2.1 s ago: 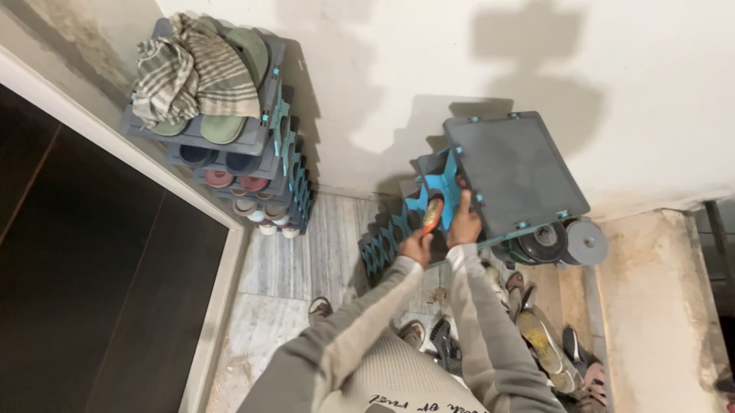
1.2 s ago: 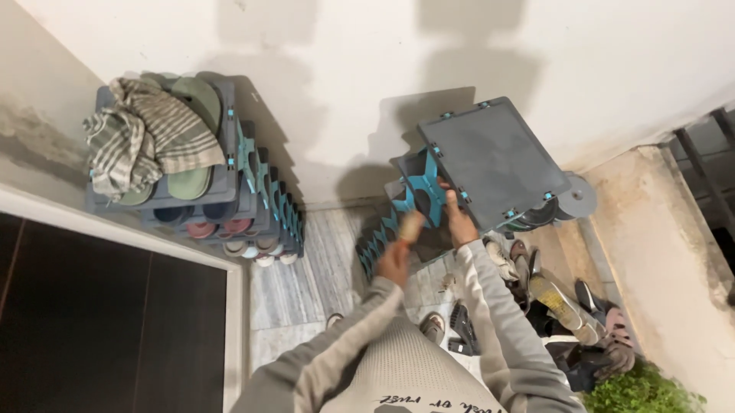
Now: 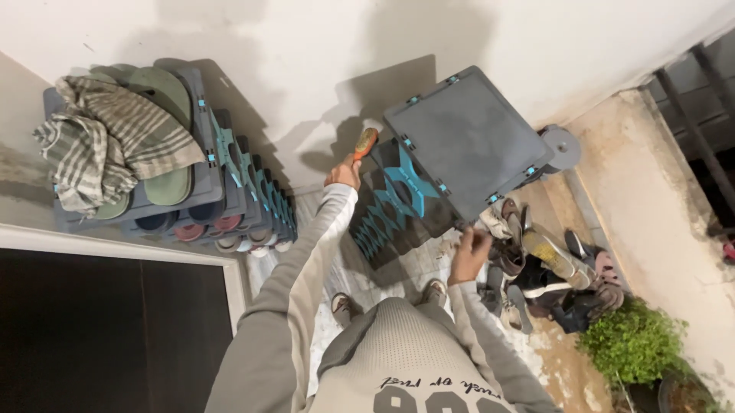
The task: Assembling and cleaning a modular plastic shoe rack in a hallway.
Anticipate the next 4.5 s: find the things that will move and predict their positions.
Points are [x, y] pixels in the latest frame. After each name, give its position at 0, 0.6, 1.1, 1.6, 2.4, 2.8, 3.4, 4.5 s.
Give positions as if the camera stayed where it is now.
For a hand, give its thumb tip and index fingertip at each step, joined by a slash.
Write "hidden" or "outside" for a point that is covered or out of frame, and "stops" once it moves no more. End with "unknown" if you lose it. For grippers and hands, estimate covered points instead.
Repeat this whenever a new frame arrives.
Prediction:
empty grey and blue shoe rack: [446, 163] [461, 160] [458, 150] [460, 150] [461, 156] [451, 171] [449, 164] [450, 148]
orange-handled brush: [363, 147] [420, 219] [459, 241] [449, 228] [434, 224] [430, 250] [398, 244] [175, 114]
left hand: [359, 161]/[354, 159] [420, 234]/[415, 231] [443, 253]/[436, 244] [430, 236]/[422, 233] [417, 243]/[409, 245] [416, 263]/[403, 253] [389, 254]/[384, 251] [188, 136]/[181, 127]
right hand: [468, 229]/[471, 229] [459, 223]/[451, 222] [484, 211]/[455, 220] [484, 214]/[441, 222] [470, 209]/[437, 227] [532, 204]/[522, 205] [505, 155]/[489, 144] [483, 157]/[466, 145]

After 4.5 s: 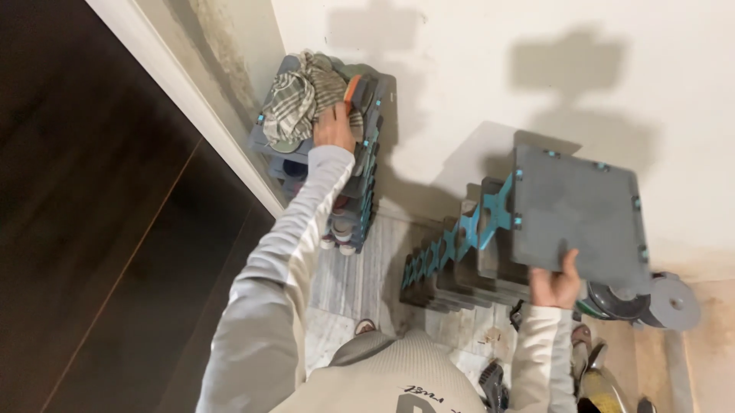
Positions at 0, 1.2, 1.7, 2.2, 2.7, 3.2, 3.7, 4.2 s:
empty grey and blue shoe rack: [546, 229] [523, 239] [519, 237] [533, 245] [550, 256] [554, 251] [555, 243] [547, 240]
orange-handled brush: [354, 92] hidden [339, 97] [335, 125] stops
green and white checked cloth: [304, 101] [300, 84] [288, 100] [297, 99] [384, 177] [500, 253] [475, 229] [505, 294]
left hand: [343, 117]/[343, 109] [277, 31]/[269, 23] [336, 126]/[331, 130] [315, 117]/[291, 78] [409, 192]/[401, 168] [510, 273]/[512, 249] [508, 259]/[517, 242] [516, 266]/[521, 255]
right hand: [576, 253]/[563, 235] [545, 265]/[523, 244] [541, 264]/[518, 245] [566, 278]/[545, 260] [548, 296]/[545, 270] [549, 277]/[536, 261] [538, 277]/[524, 261] [541, 275]/[523, 264]

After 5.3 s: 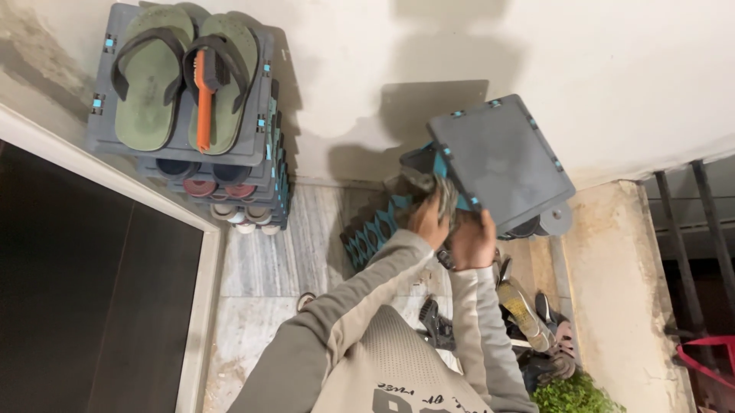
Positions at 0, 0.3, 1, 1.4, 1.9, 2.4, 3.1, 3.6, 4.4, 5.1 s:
empty grey and blue shoe rack: [480, 174] [513, 181] [513, 177] [515, 177] [505, 180] [509, 189] [499, 190] [492, 187] [472, 185] [462, 177]
green and white checked cloth: [432, 188] [425, 184] [439, 164] [428, 168] [420, 198] [422, 203] [419, 214] [429, 226] [428, 235] [455, 238]
left hand: [444, 210]/[435, 185] [429, 178]/[424, 159] [431, 194]/[441, 178] [417, 204]/[429, 181] [451, 226]/[447, 201] [445, 222]/[444, 207] [442, 223]/[439, 207] [439, 225]/[429, 209] [439, 255]/[443, 240] [461, 224]/[461, 217]
right hand: [486, 211]/[469, 194] [522, 217]/[506, 199] [526, 221]/[514, 208] [530, 218]/[517, 206] [518, 215]/[505, 204] [519, 220]/[504, 202] [517, 225]/[500, 207] [509, 223]/[493, 208] [519, 210]/[505, 202] [514, 204]/[493, 196]

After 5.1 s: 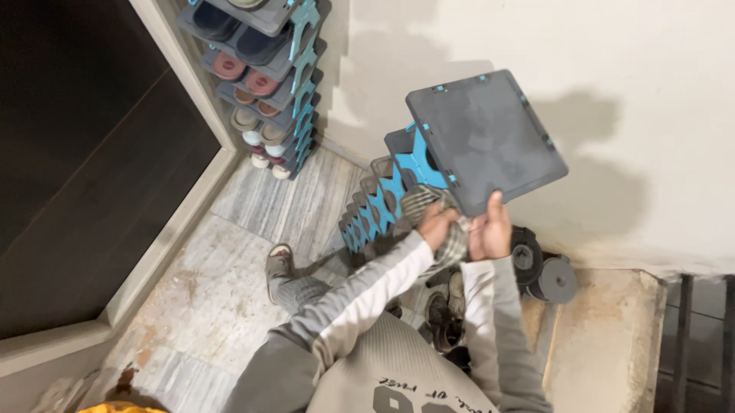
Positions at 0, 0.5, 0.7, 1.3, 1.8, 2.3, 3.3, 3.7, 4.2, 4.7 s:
empty grey and blue shoe rack: [462, 151] [476, 165] [486, 161] [488, 122] [471, 128] [474, 126] [468, 117] [462, 105] [463, 107] [466, 101]
green and white checked cloth: [434, 220] [380, 213] [372, 205] [413, 163] [413, 156] [393, 120] [411, 201] [388, 206] [394, 177] [395, 118]
left hand: [446, 213]/[450, 208] [396, 224]/[399, 210] [389, 211]/[391, 200] [415, 147]/[419, 155] [423, 164]/[425, 165] [400, 146]/[404, 140] [417, 170]/[421, 177] [415, 180]/[419, 176] [413, 191]/[410, 187] [411, 146]/[409, 139]
right hand: [501, 195]/[485, 185] [572, 177]/[537, 183] [580, 168]/[542, 180] [486, 172]/[473, 160] [473, 175]/[472, 169] [476, 177]/[476, 172] [489, 172]/[485, 171] [487, 160]/[481, 161] [492, 159]/[484, 160] [496, 154]/[488, 160]

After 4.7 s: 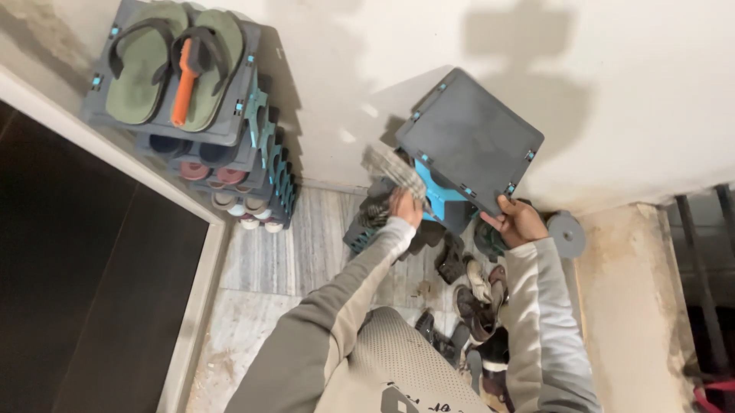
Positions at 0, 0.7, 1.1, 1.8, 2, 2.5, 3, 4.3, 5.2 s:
empty grey and blue shoe rack: [457, 155] [447, 164] [462, 184] [443, 181] [459, 185] [455, 182] [457, 189] [483, 208] [478, 198]
green and white checked cloth: [393, 178] [359, 228] [366, 214] [396, 188] [407, 220] [397, 185] [410, 196] [420, 218] [426, 248]
left hand: [417, 199]/[412, 192] [349, 215]/[348, 214] [360, 206]/[357, 202] [405, 204]/[399, 189] [424, 241]/[425, 227] [414, 208]/[412, 193] [422, 216]/[425, 202] [424, 217]/[425, 211] [426, 255]/[425, 251]
right hand: [502, 195]/[497, 201] [521, 174]/[515, 174] [561, 175]/[538, 178] [461, 238]/[452, 235] [458, 226]/[452, 222] [448, 233]/[446, 224] [454, 238]/[452, 232] [534, 257]/[520, 241] [503, 237]/[494, 224]

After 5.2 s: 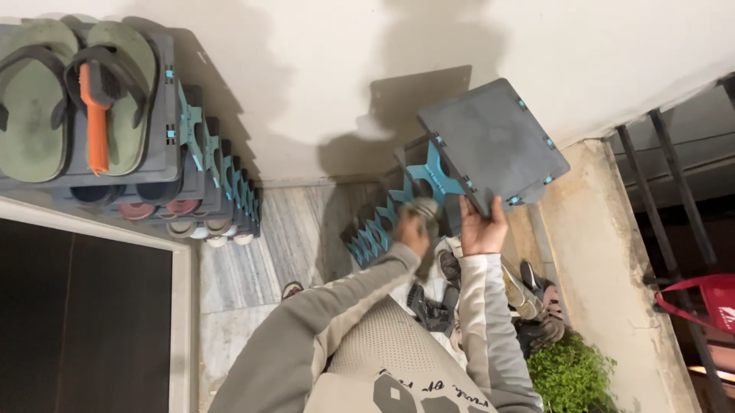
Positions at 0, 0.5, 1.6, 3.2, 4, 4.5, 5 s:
empty grey and blue shoe rack: [471, 163] [462, 158] [460, 139] [406, 101] [429, 122] [442, 118] [459, 120]
green and white checked cloth: [423, 220] [400, 193] [390, 191] [334, 146] [390, 104] [439, 56] [439, 34]
left hand: [424, 227]/[422, 222] [398, 206]/[402, 193] [392, 205]/[396, 195] [338, 108]/[326, 112] [433, 96]/[406, 75] [434, 74]/[434, 58] [419, 65]/[427, 54]
right hand: [503, 199]/[491, 187] [480, 196]/[467, 187] [457, 168]/[453, 161] unknown

